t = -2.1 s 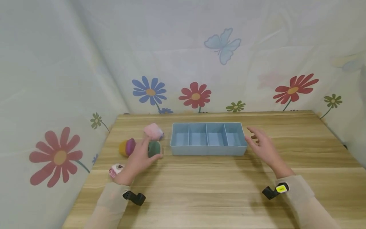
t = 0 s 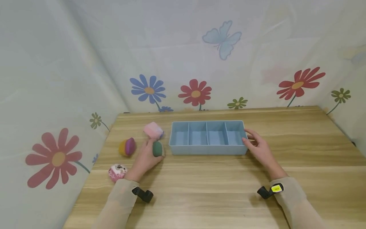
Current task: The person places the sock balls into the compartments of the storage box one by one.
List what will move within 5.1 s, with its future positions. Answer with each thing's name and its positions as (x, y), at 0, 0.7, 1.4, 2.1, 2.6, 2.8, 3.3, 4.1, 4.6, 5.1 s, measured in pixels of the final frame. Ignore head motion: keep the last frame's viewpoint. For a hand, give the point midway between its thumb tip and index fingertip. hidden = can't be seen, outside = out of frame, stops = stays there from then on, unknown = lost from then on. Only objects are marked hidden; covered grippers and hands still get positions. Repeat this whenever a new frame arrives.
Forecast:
dark green sock ball: (157, 149) (161, 150) (160, 141) (166, 132) (172, 130) (174, 129) (178, 130) (182, 135) (182, 137) (180, 137)
left hand: (157, 147) (161, 147) (160, 138) (167, 130) (173, 129) (175, 128) (180, 129) (183, 135) (182, 136) (175, 131)

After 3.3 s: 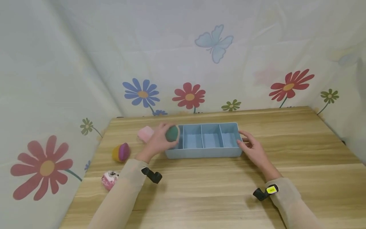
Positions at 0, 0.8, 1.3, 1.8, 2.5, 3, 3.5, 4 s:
dark green sock ball: (172, 134) (177, 138) (177, 140) (174, 142) stops
left hand: (174, 132) (178, 138) (177, 139) (170, 134) (154, 136) (149, 135) stops

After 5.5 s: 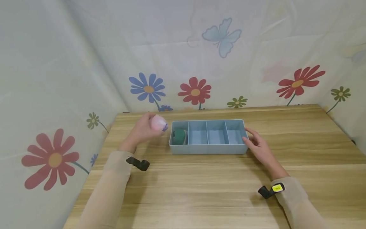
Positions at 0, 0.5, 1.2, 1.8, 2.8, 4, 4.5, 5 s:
light pink sock ball: (159, 124) (165, 123) (180, 125) (195, 129) (199, 133) stops
left hand: (158, 124) (164, 122) (180, 124) (195, 129) (199, 132) (190, 128) (182, 129) (169, 133)

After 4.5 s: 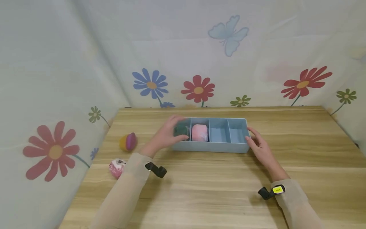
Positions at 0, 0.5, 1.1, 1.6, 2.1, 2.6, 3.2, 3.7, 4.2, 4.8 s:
pink and white patterned sock ball: (117, 167) (117, 167) (117, 167) (117, 167) (117, 167) (118, 170) (118, 171) (122, 162) (138, 156) (157, 147)
left hand: (184, 127) (172, 130) (155, 138) (140, 148) (127, 155) (123, 161) (123, 165) (128, 158) (142, 152) (159, 144)

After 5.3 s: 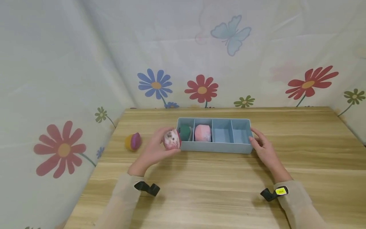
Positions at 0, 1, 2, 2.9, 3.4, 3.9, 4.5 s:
pink and white patterned sock ball: (172, 140) (193, 132) (216, 128) (225, 128) (225, 131) (224, 134) (222, 133)
left hand: (174, 138) (195, 131) (217, 128) (225, 129) (226, 132) (225, 133) (222, 129)

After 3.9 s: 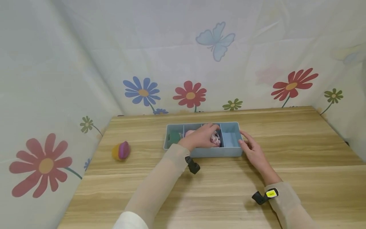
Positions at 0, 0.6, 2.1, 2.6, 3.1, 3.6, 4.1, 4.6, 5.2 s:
left hand: (215, 137) (212, 134) (180, 132) (163, 130) (144, 135) (131, 141) (123, 146) (123, 147) (126, 150)

